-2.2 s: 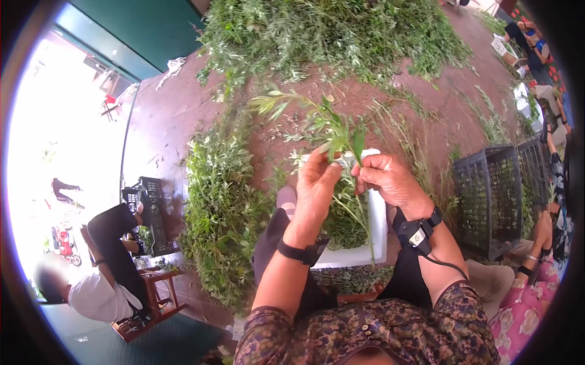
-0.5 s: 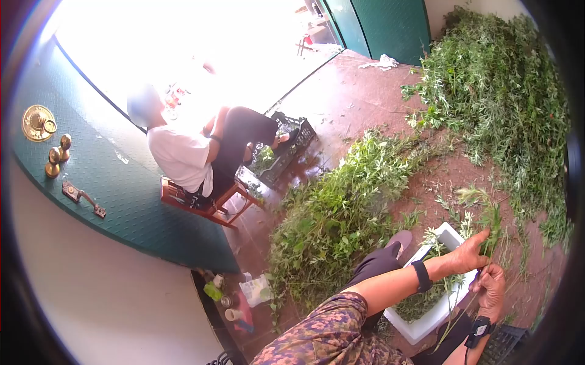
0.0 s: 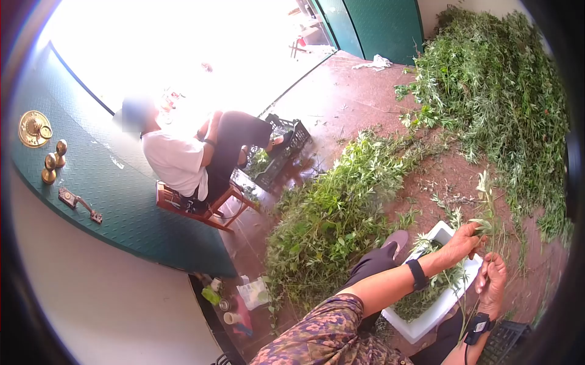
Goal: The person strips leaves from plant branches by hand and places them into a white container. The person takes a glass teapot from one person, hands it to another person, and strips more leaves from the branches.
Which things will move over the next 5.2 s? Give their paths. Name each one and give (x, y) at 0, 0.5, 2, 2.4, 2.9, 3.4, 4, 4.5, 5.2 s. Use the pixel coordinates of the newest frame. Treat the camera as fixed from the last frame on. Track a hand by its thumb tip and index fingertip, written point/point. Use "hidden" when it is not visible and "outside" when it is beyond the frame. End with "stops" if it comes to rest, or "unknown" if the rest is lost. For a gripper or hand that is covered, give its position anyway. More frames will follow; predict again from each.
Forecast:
left hand: (479, 240)/(486, 236) (477, 243)/(482, 236) (485, 239)/(487, 235) (484, 244)/(484, 242) (481, 239)/(476, 240) (481, 235)/(486, 232) (487, 253)/(489, 250) (476, 246)/(480, 244) (484, 235)/(483, 232)

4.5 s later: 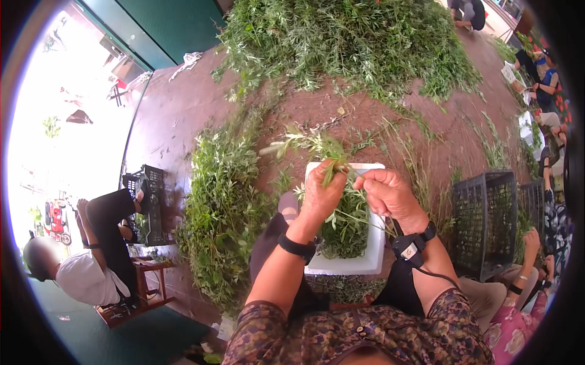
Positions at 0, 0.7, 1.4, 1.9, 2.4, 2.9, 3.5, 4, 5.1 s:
leafy green plant branch: (352, 172) (348, 178) (350, 178) (371, 161) (357, 178) (355, 181) (353, 176) (348, 179) (355, 173)
left hand: (341, 174)/(344, 169) (333, 163)/(332, 161) (335, 169)/(335, 166) (304, 156)/(305, 150) (350, 173)/(347, 140) (346, 170)/(348, 161) (353, 174)/(356, 172) (346, 171)/(348, 171) (351, 172)/(351, 166)
right hand: (365, 182)/(356, 189) (358, 188)/(353, 190) (364, 181)/(356, 193) (388, 172)/(379, 185) (373, 180)/(369, 197) (371, 184)/(369, 200) (367, 179)/(360, 192) (372, 192)/(370, 205) (367, 176)/(364, 187)

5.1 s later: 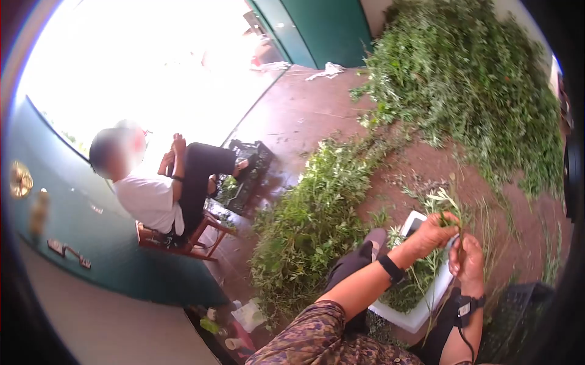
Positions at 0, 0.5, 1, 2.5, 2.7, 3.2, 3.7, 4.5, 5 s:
leafy green plant branch: (459, 232) (457, 232) (462, 238) (463, 241) (459, 247) (461, 249) (458, 250) (450, 238) (456, 235)
left hand: (457, 230)/(458, 225) (459, 233)/(461, 233) (447, 220)/(449, 220) (456, 231)/(458, 227) (450, 221)/(450, 220) (458, 247)/(466, 237) (457, 232)/(455, 233) (450, 223)/(447, 213) (452, 222)/(454, 219)
right hand: (466, 238)/(460, 245) (466, 234)/(460, 247) (470, 243)/(460, 257) (471, 245)/(460, 260) (470, 249)/(459, 264) (470, 249)/(461, 265) (466, 251)/(456, 264) (451, 247)/(445, 246) (457, 241)/(451, 243)

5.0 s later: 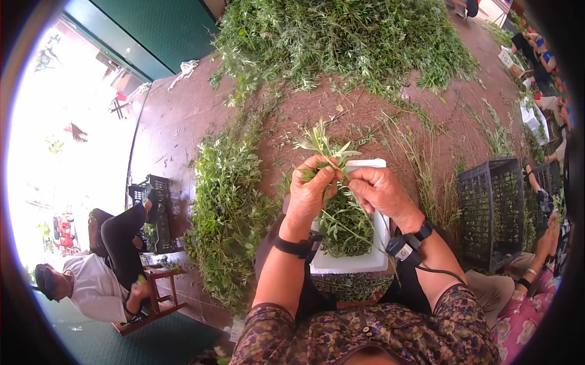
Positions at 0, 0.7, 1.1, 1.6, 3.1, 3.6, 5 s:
leafy green plant branch: (346, 177) (356, 169) (352, 178) (367, 175) (391, 222) (354, 177) hidden
left hand: (332, 167)/(333, 162) (327, 166)/(331, 151) (328, 166)/(326, 161) (318, 162)/(315, 156) (344, 223)/(358, 212) (338, 206)/(337, 207) (274, 335)/(270, 330)
right hand: (351, 182)/(346, 188) (370, 171)/(365, 188) (365, 178)/(359, 191) (379, 175)/(371, 189) (403, 146)/(391, 151) (361, 196)/(365, 186) (319, 328)/(307, 319)

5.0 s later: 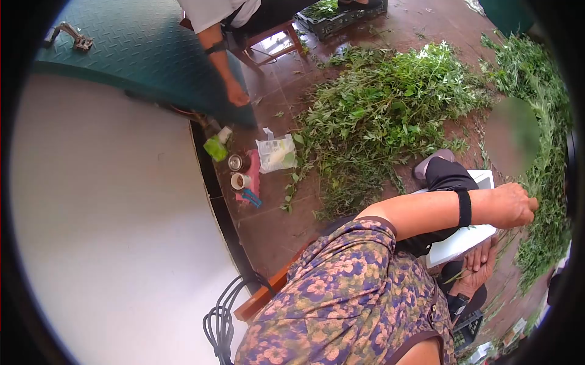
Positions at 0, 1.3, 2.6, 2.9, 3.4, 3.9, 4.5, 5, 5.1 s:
leafy green plant branch: hidden hidden (547, 279) (547, 278) hidden (546, 249) (551, 252) (536, 264) (540, 267)
left hand: (518, 224)/(516, 219) (528, 182)/(527, 184) (527, 238)/(519, 243) (517, 245)/(514, 243) (518, 226)/(520, 225) (515, 255)/(514, 253) (519, 212)/(517, 210) (496, 237)/(495, 236) (488, 245)/(490, 236)
right hand: (496, 246)/(493, 234) (508, 275)/(504, 276) (491, 290)/(490, 290) (491, 291)/(491, 291) (495, 297)/(494, 298) (497, 286)/(495, 284) (497, 291)/(494, 288) (487, 295)/(487, 291) (486, 299)/(486, 295)

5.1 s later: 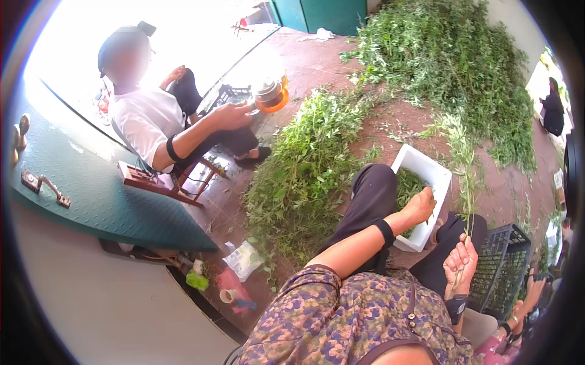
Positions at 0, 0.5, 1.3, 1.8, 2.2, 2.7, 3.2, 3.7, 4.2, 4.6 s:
leafy green plant branch: (466, 173) (464, 180) (426, 168) stops
glass teapot with metal lid: (271, 95) (271, 95) (271, 95) (271, 95) (391, 154) (404, 167) (434, 180) (487, 200) (517, 234) (531, 258)
left hand: (433, 203)/(430, 196) (436, 206)/(440, 179) (368, 169)/(362, 160) (344, 169)/(326, 149) (356, 159)/(338, 143) (369, 168)/(350, 150) (403, 174)/(399, 162) (468, 186)/(467, 178) (507, 215)/(507, 207) (524, 237)/(524, 230)
right hand: (470, 238)/(464, 236) (468, 239)/(462, 243) (420, 223)/(428, 223) (490, 136)/(444, 93) (502, 121)/(447, 81) (507, 144)/(467, 102) (528, 175)/(494, 132) (556, 226)/(541, 183) unknown

